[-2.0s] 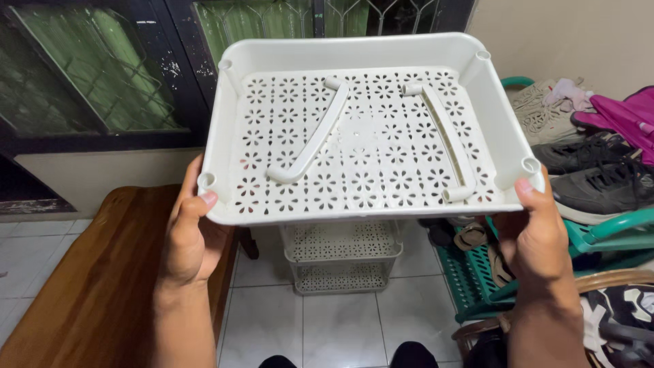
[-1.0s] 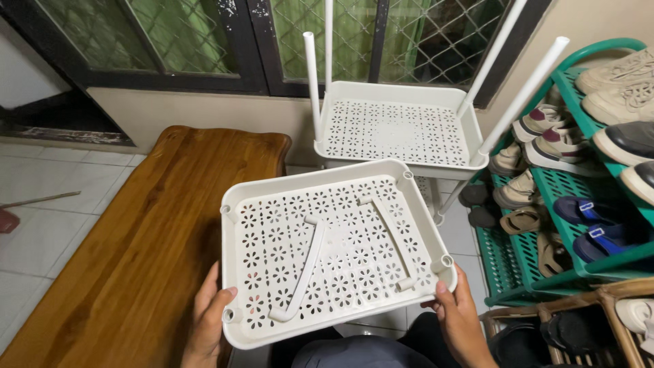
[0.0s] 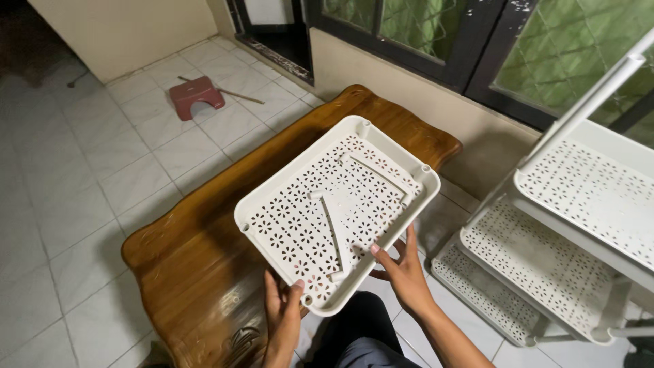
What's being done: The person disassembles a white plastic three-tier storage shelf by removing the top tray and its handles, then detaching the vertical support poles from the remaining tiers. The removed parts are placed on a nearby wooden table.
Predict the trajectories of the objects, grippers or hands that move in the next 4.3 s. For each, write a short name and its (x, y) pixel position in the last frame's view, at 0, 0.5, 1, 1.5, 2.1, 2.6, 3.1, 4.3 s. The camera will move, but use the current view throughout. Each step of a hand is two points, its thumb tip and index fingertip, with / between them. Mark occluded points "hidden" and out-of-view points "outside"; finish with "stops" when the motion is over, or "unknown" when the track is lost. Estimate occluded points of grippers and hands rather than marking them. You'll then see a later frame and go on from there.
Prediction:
white perforated tray with loose handles: (335, 213) (271, 234) (232, 261) (227, 254) (232, 254) (235, 255) (235, 255) hidden
left hand: (300, 283)/(276, 261) (268, 308)/(264, 302) (258, 317)/(253, 315) (230, 304)/(222, 302) (220, 281)/(196, 265) (224, 282)/(200, 267) (245, 257)/(228, 239) (594, 225)/(607, 214)
right hand: (376, 250)/(409, 215) (321, 224)/(319, 195) (282, 245)/(275, 224) (280, 240)/(277, 219) (278, 247)/(269, 219) (280, 253)/(269, 223) (287, 232)/(280, 206) outside

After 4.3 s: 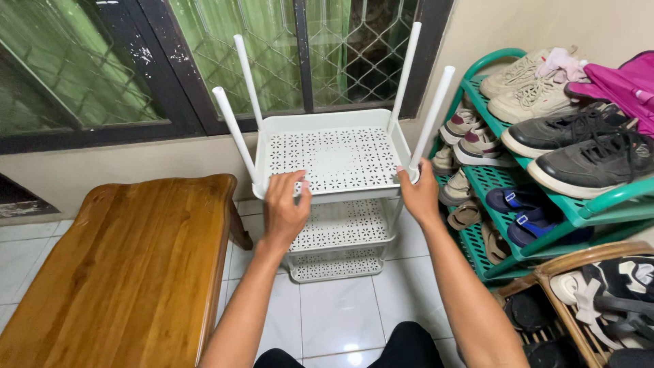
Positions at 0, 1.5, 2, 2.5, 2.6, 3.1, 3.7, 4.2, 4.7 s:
white plastic pole: (431, 119) (389, 121) (377, 120) (348, 117) (348, 116) (352, 118) (334, 138) (331, 151) (330, 150)
white plastic pole: (236, 138) (236, 138) (236, 138) (236, 138) (236, 138) (241, 127) (245, 129) (247, 98) (285, 127)
left hand: (306, 182)/(306, 170) (394, 148)/(395, 140) (378, 153)/(378, 142) (353, 146)/(355, 139) (351, 149)/(355, 142) (268, 169)/(260, 162) (255, 171)/(254, 159) (258, 151)/(254, 140) (284, 165)/(283, 160)
right hand: (403, 168)/(417, 156) (385, 174)/(395, 163) (374, 173)/(381, 166) (352, 175)/(358, 166) (348, 173)/(353, 165) (356, 165)/(362, 157) (350, 171)/(358, 168) (350, 173)/(357, 170) (350, 175)/(356, 174)

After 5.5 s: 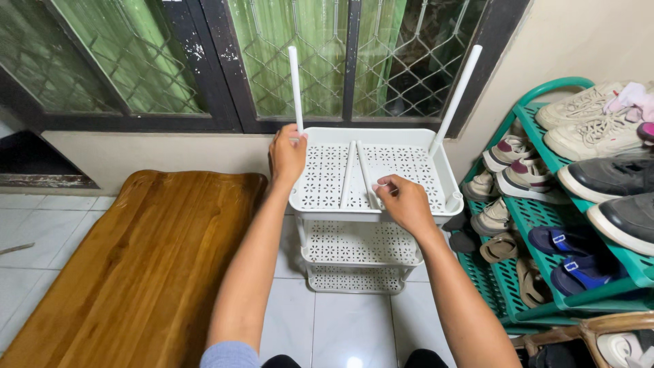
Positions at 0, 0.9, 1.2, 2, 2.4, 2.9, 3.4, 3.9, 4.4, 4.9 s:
white plastic pole: (296, 92) (305, 81) (340, 131) (338, 166) (338, 166) (338, 166) (338, 166) (338, 166) (338, 166) (349, 172)
white plastic pole: (455, 100) (455, 100) (455, 100) (453, 94) (452, 96) (461, 91) (451, 81) (392, 151) (379, 170) (367, 174)
left hand: (305, 136)/(296, 128) (311, 126)/(304, 122) (340, 162)/(331, 161) (354, 187)/(345, 169) (352, 189)/(345, 172) (350, 193)/(347, 176) (351, 193)/(346, 175) (351, 188)/(347, 171) (350, 187)/(344, 170) (350, 180)/(343, 173)
right hand: (376, 189)/(381, 184) (370, 193)/(375, 189) (372, 195)/(377, 190) (431, 132)/(439, 129) (436, 125)/(442, 122) (439, 117)/(448, 117) (427, 119)/(439, 121) (396, 183)/(410, 182) (374, 183)/(399, 185) (364, 187)/(376, 175)

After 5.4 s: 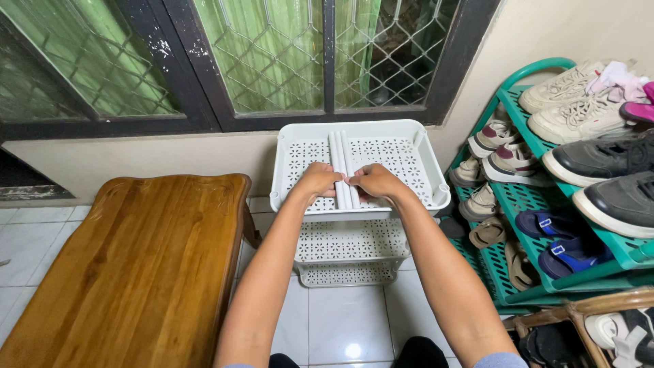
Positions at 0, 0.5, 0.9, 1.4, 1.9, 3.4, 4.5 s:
white plastic pole: (344, 171) (349, 170) (322, 138) (206, 207) (109, 359) outside outside
white plastic pole: (339, 171) (344, 154) (315, 140) (214, 201) (113, 348) outside outside
white plastic pole: (335, 171) (336, 155) (307, 145) (195, 220) outside outside outside
white plastic pole: (349, 170) (358, 170) (331, 135) hidden hidden outside outside
left hand: (344, 178)/(343, 179) (344, 160)/(350, 161) (322, 148)/(330, 146) (217, 214)/(233, 214) (118, 359)/(131, 350) outside outside
right hand: (349, 179)/(352, 182) (348, 170)/(345, 165) (326, 165)/(322, 150) (222, 230)/(217, 228) (131, 360)/(129, 358) outside outside

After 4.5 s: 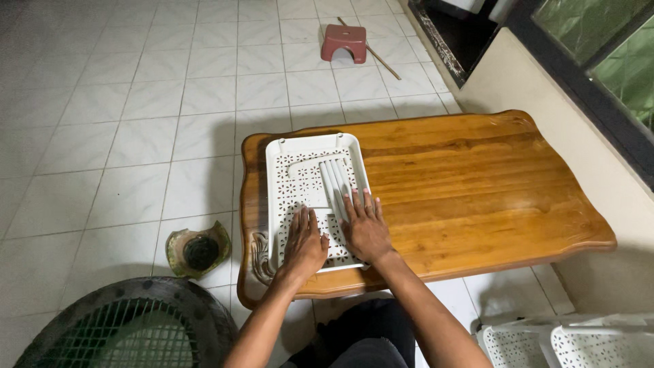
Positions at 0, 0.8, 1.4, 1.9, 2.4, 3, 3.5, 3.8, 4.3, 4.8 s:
left hand: (325, 234)/(309, 210) (462, 221)/(462, 198) outside outside (586, 282)/(597, 288) (585, 293)/(596, 297) (646, 303)/(653, 282) outside outside outside
right hand: (341, 223)/(348, 195) (490, 225)/(503, 205) outside outside outside outside outside outside outside outside

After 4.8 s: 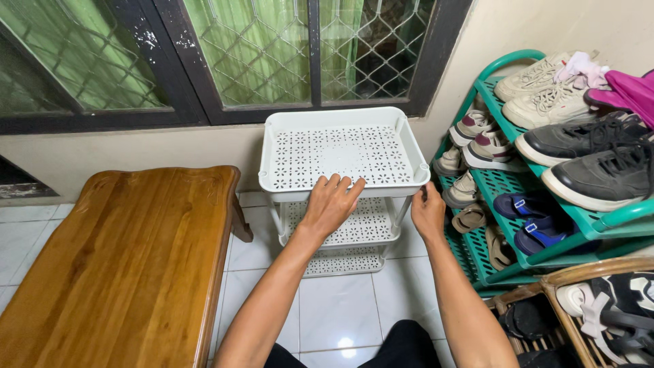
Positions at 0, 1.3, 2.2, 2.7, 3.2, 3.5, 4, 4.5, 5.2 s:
left hand: (352, 199)/(360, 181) (356, 196)/(352, 172) (268, 136)/(275, 142) (269, 141)/(279, 141) (267, 144)/(281, 142) (266, 142)/(280, 141) (280, 130)/(269, 121) (342, 190)/(330, 186) (339, 188)/(330, 187)
right hand: (418, 190)/(419, 185) (434, 174)/(418, 176) (409, 145)/(420, 144) (411, 145)/(418, 145) (412, 148)/(416, 148) (416, 150)/(416, 149) (417, 149)/(413, 147) (416, 142)/(403, 148) (395, 131)/(394, 128)

